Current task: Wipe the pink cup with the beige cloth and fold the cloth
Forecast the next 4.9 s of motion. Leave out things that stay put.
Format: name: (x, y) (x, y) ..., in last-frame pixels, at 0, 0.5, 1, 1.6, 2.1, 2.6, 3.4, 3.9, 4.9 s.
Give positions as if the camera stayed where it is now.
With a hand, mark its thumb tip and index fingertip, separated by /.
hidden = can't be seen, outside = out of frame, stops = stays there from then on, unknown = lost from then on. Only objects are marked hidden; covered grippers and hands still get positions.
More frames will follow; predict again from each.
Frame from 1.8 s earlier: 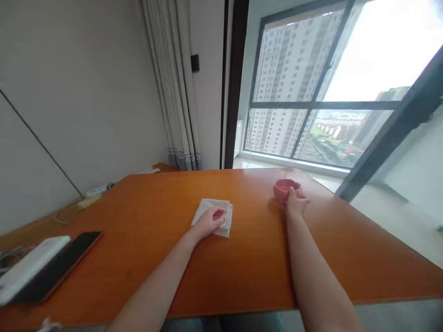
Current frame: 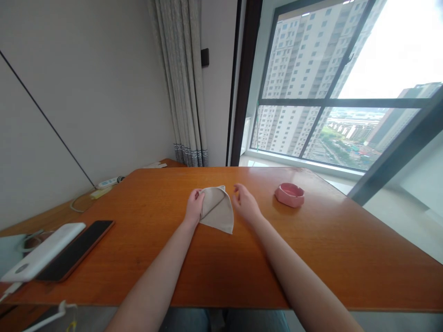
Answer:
beige cloth: (217, 208) (225, 218) (225, 220) (222, 202) stops
left hand: (205, 193)/(205, 193) (220, 197)/(224, 198) (227, 210)/(228, 204) (193, 194)/(193, 192) (193, 201)/(196, 199) (197, 202)/(194, 198) (207, 210)/(211, 208) (203, 203)/(206, 204) (218, 208)/(218, 202)
right hand: (235, 196)/(234, 188) (232, 202)/(232, 198) (230, 199)/(231, 197) (247, 199)/(245, 189) (244, 199)/(248, 198) (245, 201)/(241, 199) (244, 209)/(239, 204) (241, 200)/(241, 200) (232, 209)/(235, 212)

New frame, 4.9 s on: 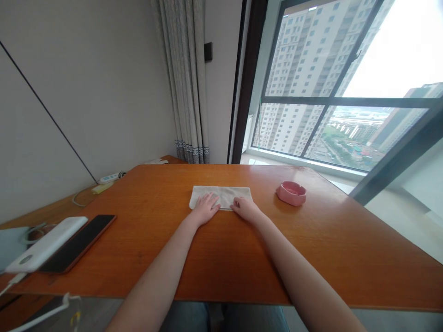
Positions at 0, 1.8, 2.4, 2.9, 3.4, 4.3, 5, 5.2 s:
beige cloth: (221, 196) (214, 203) (226, 203) (222, 206) (216, 204) (228, 205) stops
right hand: (233, 206)/(235, 208) (220, 204)/(226, 194) (236, 195)/(233, 192) (232, 205)/(233, 203) (231, 206)/(232, 205) (237, 198)/(236, 195) (241, 197)/(239, 191) (242, 200)/(247, 188)

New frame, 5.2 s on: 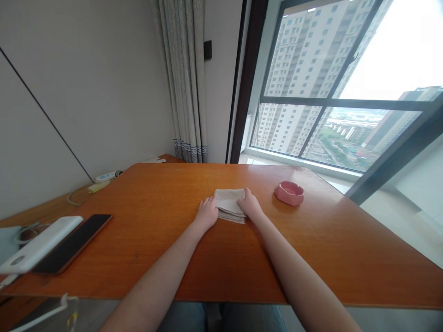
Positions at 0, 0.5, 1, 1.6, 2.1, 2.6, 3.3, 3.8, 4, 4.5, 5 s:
pink faceted cup: (289, 193) (289, 193) (289, 193) (289, 193) (289, 193) (289, 193) (289, 193) (289, 193) (289, 193) (289, 191) (228, 194)
beige cloth: (230, 205) (231, 206) (223, 208) (223, 209) (254, 207) (277, 215) (311, 226) stops
left hand: (215, 208)/(217, 195) (224, 215)/(230, 198) (218, 199)/(220, 199) (221, 207)/(217, 197) (222, 205)/(217, 194) (224, 210)/(220, 199) (219, 211)/(226, 205) (220, 212)/(226, 208) (223, 211)/(228, 204) (225, 211)/(227, 211) (229, 214)/(230, 195)
right hand: (241, 200)/(246, 188) (242, 197)/(244, 183) (222, 206)/(227, 195) (226, 204)/(234, 191) (263, 194)/(259, 182) unknown

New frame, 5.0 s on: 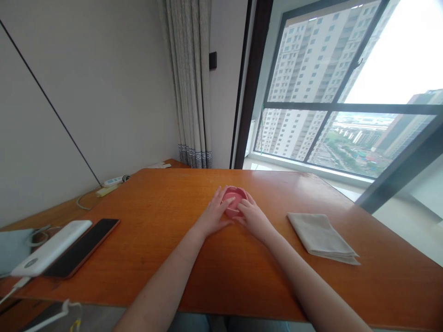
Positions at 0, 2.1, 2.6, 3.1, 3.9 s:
pink faceted cup: (234, 200) (153, 195) stops
beige cloth: (320, 236) (304, 228) (198, 208) (138, 229) (133, 230)
left hand: (234, 221)/(236, 202) (163, 195)/(162, 187) (189, 205)/(184, 194) (131, 219)/(130, 204) (227, 216)/(230, 213)
right hand: (235, 214)/(235, 212) (309, 224)/(306, 223) (214, 209)/(216, 206) (226, 210)/(228, 210) (228, 213)/(222, 210)

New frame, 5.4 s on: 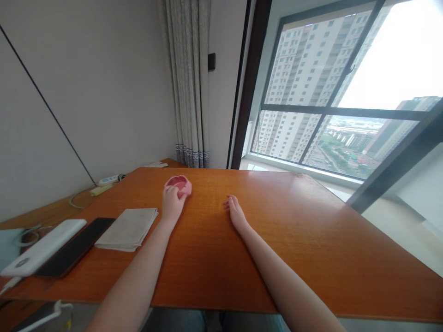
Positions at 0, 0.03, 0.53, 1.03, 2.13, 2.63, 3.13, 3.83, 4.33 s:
pink faceted cup: (179, 187) (184, 188) (220, 200) (220, 203) (220, 203) (221, 213) (222, 203) (220, 196) (215, 194)
beige cloth: (129, 229) (129, 229) (129, 229) (129, 229) (180, 201) (227, 194) (245, 181) (227, 197) (222, 199)
left hand: (187, 194)/(182, 196) (192, 195)/(187, 197) (226, 213)/(224, 210) (203, 201)/(206, 193) (179, 191)/(179, 191) (220, 186)/(217, 184) (213, 195)/(211, 194) (211, 194)/(204, 186) (211, 195)/(209, 185)
right hand: (230, 199)/(226, 198) (233, 198)/(228, 195) (222, 203)/(226, 192) (224, 202)/(225, 201) (219, 205)/(220, 191) (242, 187)/(229, 191) (242, 195)/(239, 185) (220, 211)/(222, 208) (217, 213)/(217, 210)

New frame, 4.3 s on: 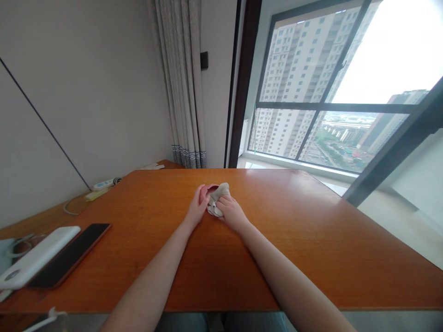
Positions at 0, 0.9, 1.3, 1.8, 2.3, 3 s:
beige cloth: (219, 199) (219, 200) (214, 203) (221, 204) (217, 206) (215, 209)
right hand: (214, 214)/(214, 211) (214, 213)/(211, 210) (210, 216)/(207, 212) (213, 214)/(210, 207) (212, 214)/(209, 213) (213, 225)/(208, 217)

